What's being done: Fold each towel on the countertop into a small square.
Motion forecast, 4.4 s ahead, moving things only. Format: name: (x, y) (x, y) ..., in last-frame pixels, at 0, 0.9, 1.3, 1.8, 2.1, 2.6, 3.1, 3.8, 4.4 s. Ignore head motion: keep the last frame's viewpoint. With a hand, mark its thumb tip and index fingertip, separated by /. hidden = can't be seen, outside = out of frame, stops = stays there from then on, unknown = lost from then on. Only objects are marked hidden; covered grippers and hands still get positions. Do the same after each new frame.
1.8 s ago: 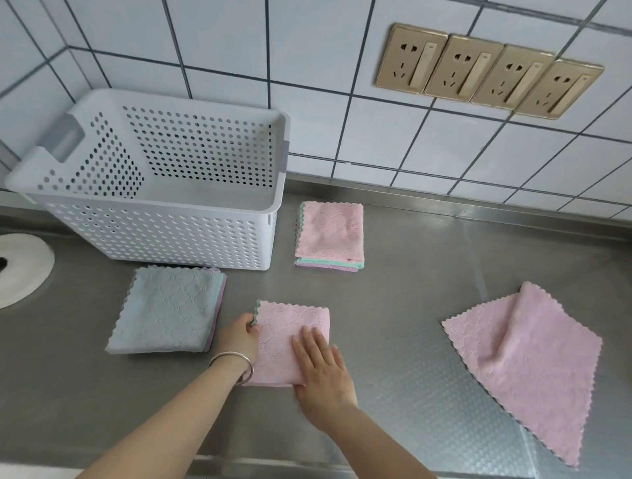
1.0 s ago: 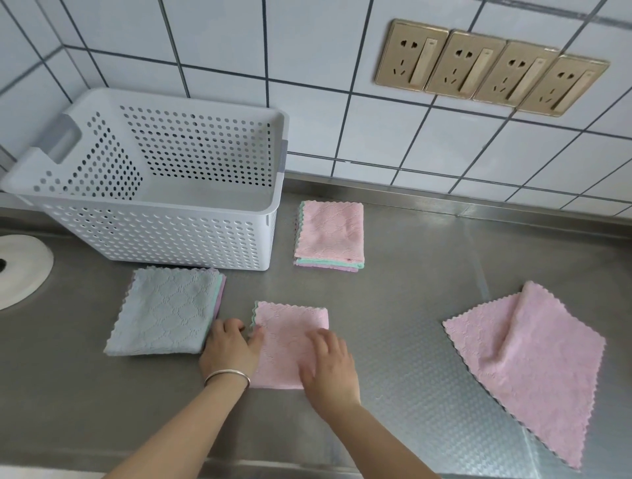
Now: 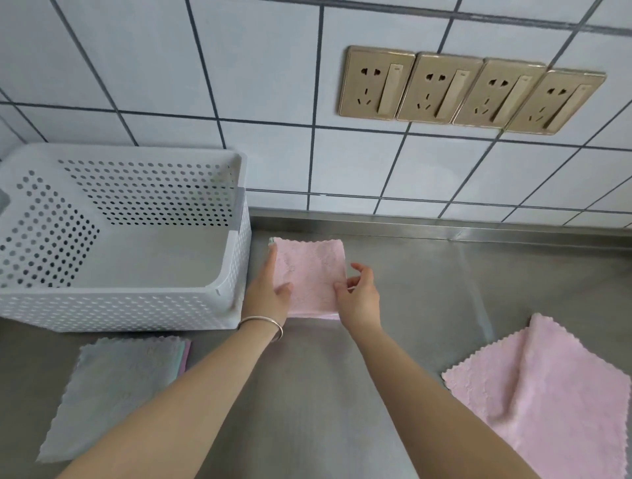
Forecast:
green and pink two-sided towel: (548, 397) (548, 397) (530, 406) (497, 412) (383, 367) (328, 292) (325, 438) (321, 418) (319, 414)
left hand: (287, 282)/(274, 240) (286, 277)/(278, 254) (401, 386)/(403, 357) (436, 407)/(455, 410) (350, 346)/(364, 331) (178, 296)/(215, 270) outside (247, 389)/(245, 388) (255, 380)/(238, 379)
right hand: (341, 281)/(353, 263) (344, 289)/(333, 259) (462, 430)/(464, 426) (469, 427)/(481, 427) (477, 395)/(469, 385) (485, 320)/(479, 314) outside (398, 404)/(396, 412) (390, 388)/(395, 397)

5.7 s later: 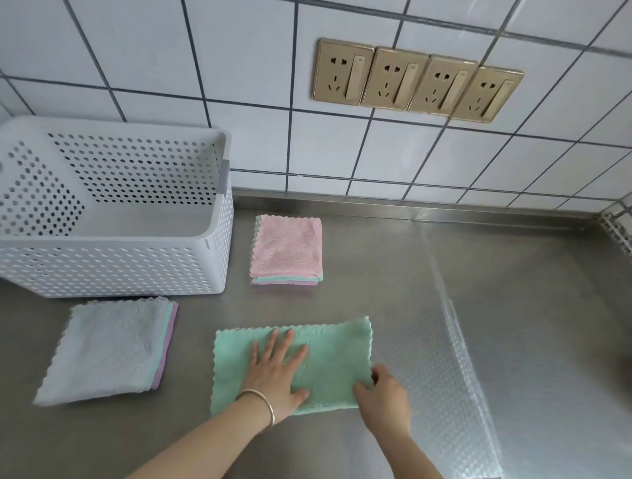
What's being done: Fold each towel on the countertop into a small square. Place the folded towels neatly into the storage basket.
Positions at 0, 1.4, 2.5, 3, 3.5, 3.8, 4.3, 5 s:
green and pink two-sided towel: (296, 367) (252, 366) (249, 369) (238, 362) (84, 332) (106, 340) (109, 342) (87, 353)
gray-topped stack of folded towels: (109, 351) (109, 351) (109, 351) (109, 351) (109, 351) (109, 351) (109, 351) (87, 406)
left hand: (311, 379)/(310, 336) (231, 334)/(222, 346) (222, 365)/(197, 365) (209, 359)/(197, 365) (56, 304)/(70, 331) (79, 318)/(80, 331) (92, 329)/(83, 340) (73, 337)/(97, 347)
right hand: (361, 387)/(365, 383) (288, 432)/(276, 359) (289, 391)/(280, 378) (268, 352)/(268, 359) (137, 324)/(128, 330) (152, 334)/(147, 342) (152, 342)/(166, 331) (108, 329)/(118, 349)

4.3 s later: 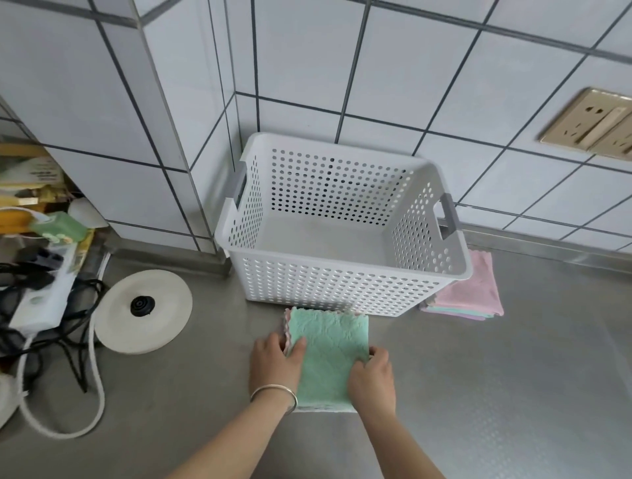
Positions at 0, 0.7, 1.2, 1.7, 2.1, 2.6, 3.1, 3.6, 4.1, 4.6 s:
green and pink two-sided towel: (327, 357) (334, 369) (389, 240) (312, 198) (299, 228) (297, 235) (294, 233) (293, 235) (289, 232) (289, 232)
gray-topped stack of folded towels: (324, 408) (329, 421) (381, 328) (307, 234) (297, 257) (295, 264) (290, 263) (291, 267) (328, 252) (378, 232)
left hand: (303, 340)/(289, 347) (328, 353)/(313, 359) (374, 194)/(339, 175) (299, 191)/(288, 200) (279, 206)/(268, 204) (279, 234)/(269, 221) (282, 238)/(284, 208) (281, 258)/(281, 209) (349, 180)/(347, 176) (530, 248)/(522, 226)
right hand: (363, 362)/(365, 351) (348, 349)/(341, 365) (419, 206)/(394, 212) (332, 192)/(333, 207) (316, 222)/(319, 232) (308, 226)/(314, 239) (313, 235)/(316, 249) (300, 250)/(304, 213) (360, 174)/(345, 174) (506, 258)/(512, 258)

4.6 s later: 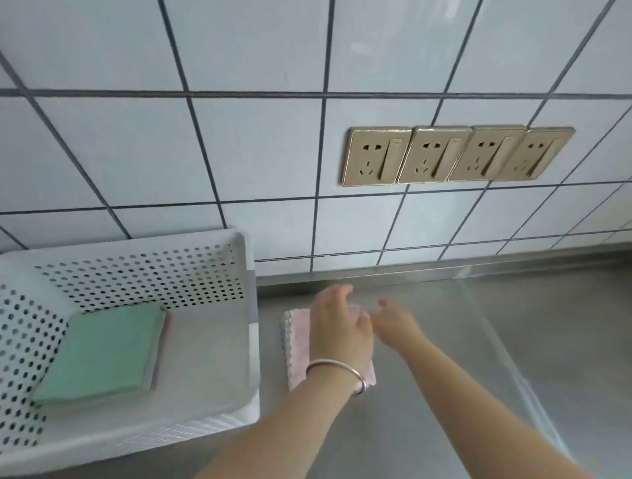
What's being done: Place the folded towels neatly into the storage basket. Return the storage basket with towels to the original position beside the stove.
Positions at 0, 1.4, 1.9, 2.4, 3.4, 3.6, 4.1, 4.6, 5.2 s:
folded pink towel: (326, 348) (125, 243) (173, 306) (194, 335) (195, 338) (187, 342) (187, 342) (204, 360) outside
green and pink two-sided towel: (104, 354) (104, 354) (104, 354) (104, 354) (104, 354) (104, 354) (104, 354) (109, 368) outside
pink-topped stack of folded towels: hidden (177, 255) (193, 327) (205, 375) hidden hidden hidden hidden hidden
white perforated storage basket: (123, 346) (123, 346) (123, 346) (123, 346) (123, 346) (123, 346) (126, 358) (124, 388) outside
left hand: (360, 312)/(352, 283) (106, 219)/(114, 225) unknown
right hand: (363, 313)/(379, 304) (185, 202)/(201, 221) unknown

